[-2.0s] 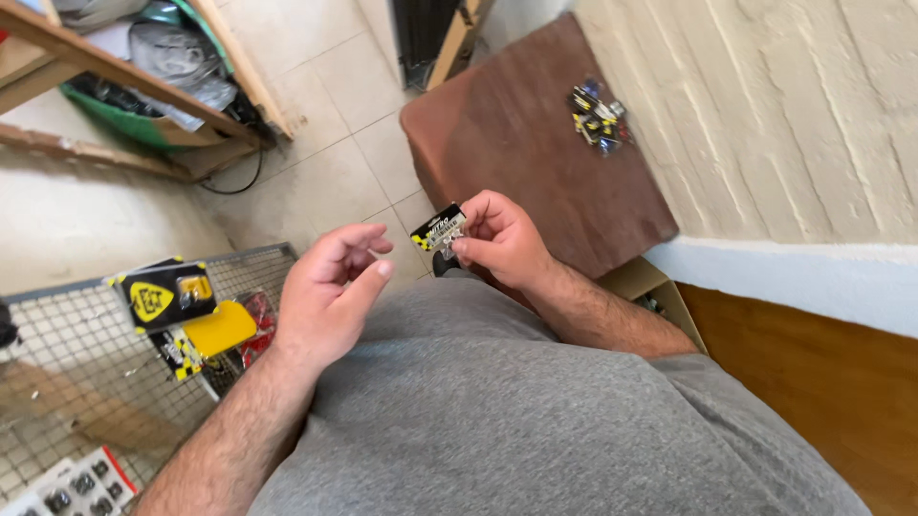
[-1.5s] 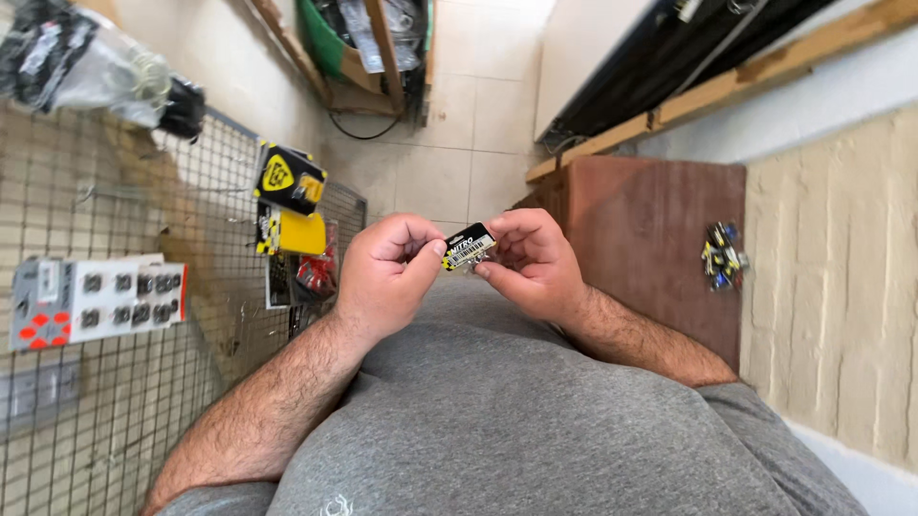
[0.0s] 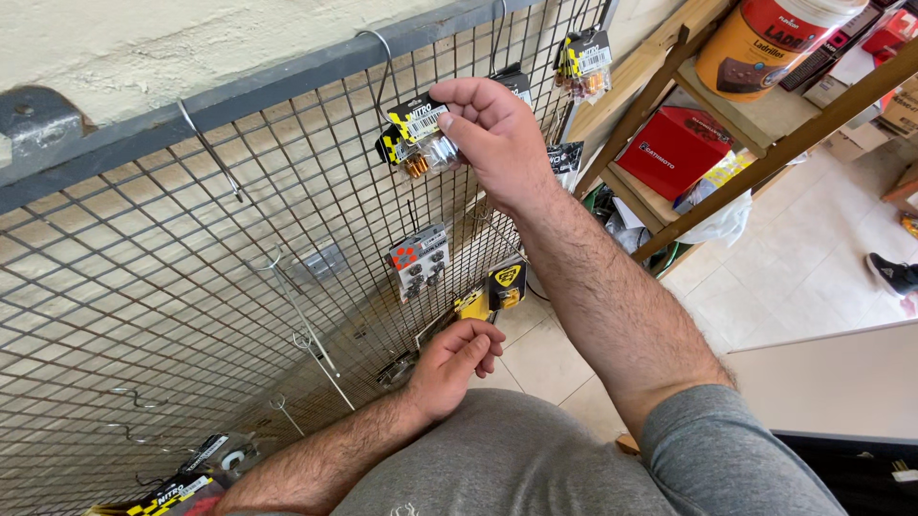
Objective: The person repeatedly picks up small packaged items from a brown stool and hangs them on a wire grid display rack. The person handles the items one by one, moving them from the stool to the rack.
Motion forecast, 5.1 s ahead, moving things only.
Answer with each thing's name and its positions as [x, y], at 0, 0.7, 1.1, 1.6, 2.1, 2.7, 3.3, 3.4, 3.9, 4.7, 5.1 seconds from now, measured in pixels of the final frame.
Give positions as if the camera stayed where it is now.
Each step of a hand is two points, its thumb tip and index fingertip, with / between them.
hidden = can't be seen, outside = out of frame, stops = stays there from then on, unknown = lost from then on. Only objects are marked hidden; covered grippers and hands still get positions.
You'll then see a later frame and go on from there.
Nitro packet of chrome caps: hidden hidden hidden hidden hidden hidden outside outside [778, 478] [559, 366] [452, 325]
left hand: [486, 339]/[500, 339] [515, 358]/[525, 358] [607, 408]/[615, 406] outside outside [681, 497]/[690, 493] [696, 491]/[704, 487] [714, 490]/[725, 485] [698, 443]/[705, 449] outside/[432, 511] [260, 214]/[238, 158]
right hand: [441, 119]/[432, 95] [503, 269]/[504, 256] [663, 492]/[662, 489] outside outside outside outside outside [678, 479]/[688, 468] [549, 356]/[578, 351] [474, 324]/[483, 281]

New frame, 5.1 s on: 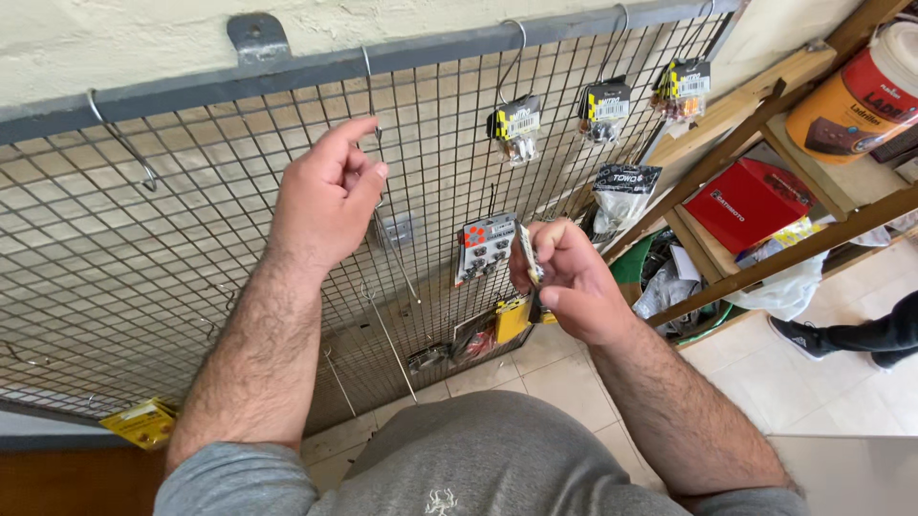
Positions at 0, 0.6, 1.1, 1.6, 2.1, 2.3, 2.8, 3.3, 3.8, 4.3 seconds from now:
Nitro packet of chrome caps: [531, 265] [409, 143] [399, 163] [379, 144] stops
Nitro packet of red caps: hidden hidden hidden hidden hidden hidden outside outside outside [636, 380]
left hand: [377, 168]/[374, 120] [379, 174]/[387, 130] [371, 178]/[377, 130] [473, 365]/[483, 340] [679, 498]/[689, 492] outside outside outside [778, 515]/outside [634, 375]/[629, 387]
right hand: [532, 294]/[546, 261] [401, 158]/[403, 120] [396, 172]/[402, 136] [526, 326]/[524, 314] outside outside outside outside outside [615, 407]/[609, 392]

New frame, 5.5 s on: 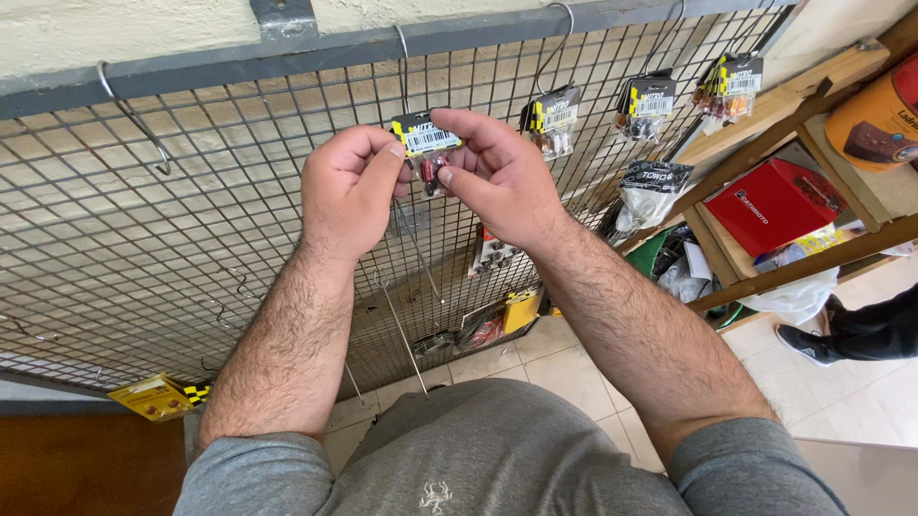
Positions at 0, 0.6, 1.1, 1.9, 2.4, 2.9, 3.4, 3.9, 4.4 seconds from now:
Nitro packet of blue caps: hidden hidden hidden outside outside outside [726, 455] [567, 278] [458, 140]
left hand: [395, 148]/[409, 157] [401, 216]/[408, 201] [656, 459]/[664, 455] outside outside outside [733, 455]/[725, 457] [537, 339]/[547, 326] [531, 351]/[534, 350]
right hand: [446, 174]/[440, 115] [517, 273]/[506, 244] outside/[693, 508] outside outside outside [762, 461]/[753, 479] [581, 277]/[585, 268] [478, 131]/[474, 104]

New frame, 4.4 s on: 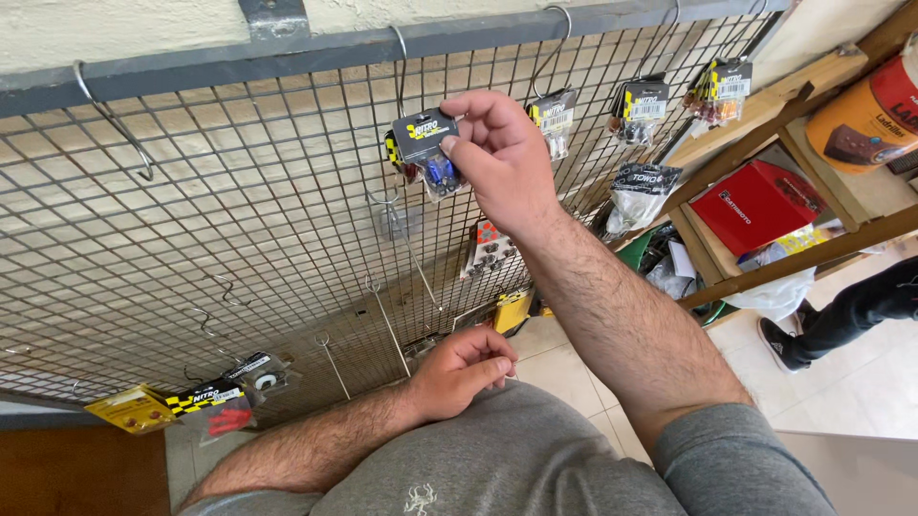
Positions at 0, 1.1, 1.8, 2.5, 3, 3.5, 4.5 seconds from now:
Nitro packet of silver caps with barcode: outside outside outside outside outside [675, 438] [427, 147]
left hand: [509, 363]/[512, 362] [619, 404]/[625, 406] outside outside outside [684, 414]/[674, 415] [481, 321]/[494, 330]
right hand: [449, 139]/[444, 111] [679, 440]/[678, 435] outside outside outside [669, 460]/[703, 459] [428, 177]/[434, 107]

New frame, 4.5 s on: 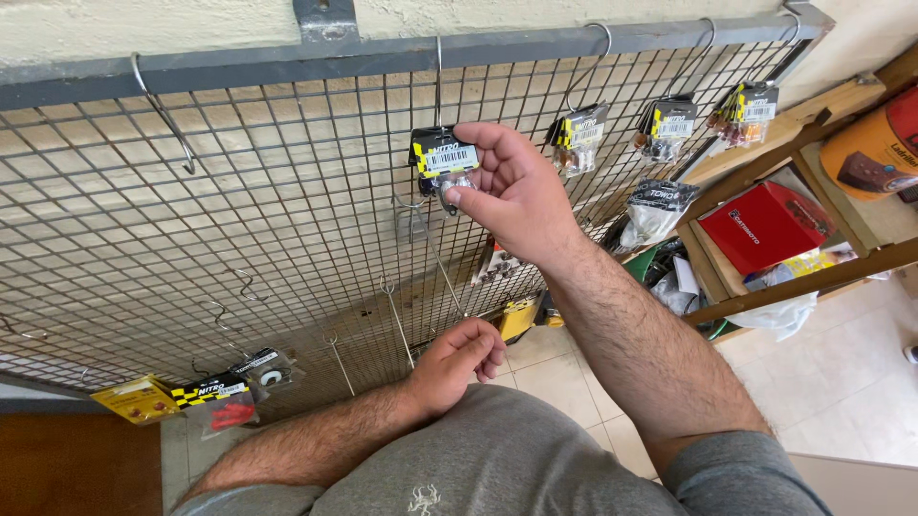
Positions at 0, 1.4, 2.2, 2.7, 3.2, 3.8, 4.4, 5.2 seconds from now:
Nitro packet of silver caps with barcode: [448, 165] hidden hidden hidden [460, 136] stops
Nitro packet of blue caps with barcode: outside outside outside [775, 507] [641, 360] [505, 118] [490, 112] [496, 103]
left hand: [489, 335]/[501, 346] outside outside [751, 482]/[746, 488] [631, 351]/[644, 336] [458, 101]/[478, 72] [462, 90]/[445, 129] [459, 88]/[435, 127]
right hand: [449, 196]/[459, 128] outside outside outside/[795, 512] [643, 359]/[641, 356] [513, 116]/[510, 82] [492, 103]/[480, 80] [489, 76]/[479, 74]

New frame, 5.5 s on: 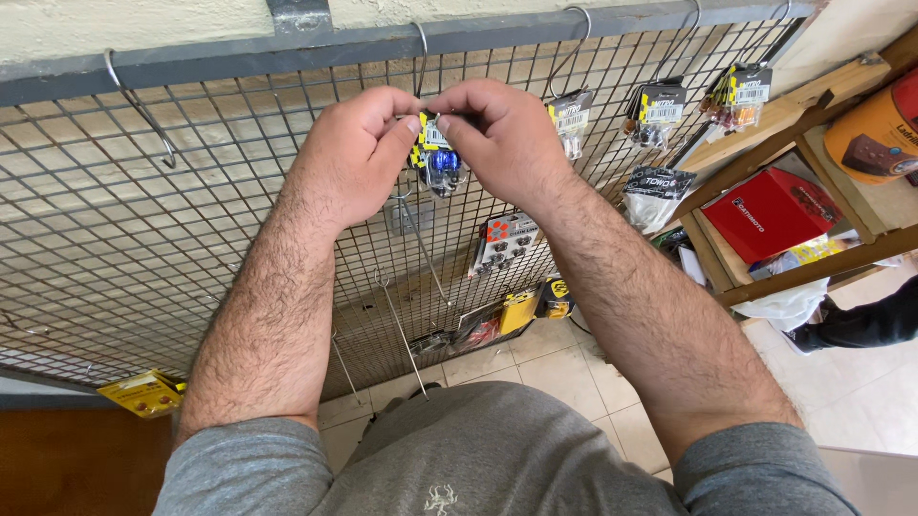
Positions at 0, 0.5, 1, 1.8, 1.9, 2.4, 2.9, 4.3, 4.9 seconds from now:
Nitro packet of blue caps: outside outside outside outside outside outside [518, 473] [435, 120] [435, 120]
left hand: [415, 120]/[424, 119] [482, 366]/[493, 347] [645, 479]/[656, 476] outside outside outside [520, 456]/[514, 462] [418, 384]/[429, 381] [494, 419]/[505, 420]
right hand: [442, 121]/[433, 110] [564, 305]/[562, 289] outside outside outside outside [522, 479]/[525, 472] [471, 164]/[470, 128] [596, 472]/[595, 469]

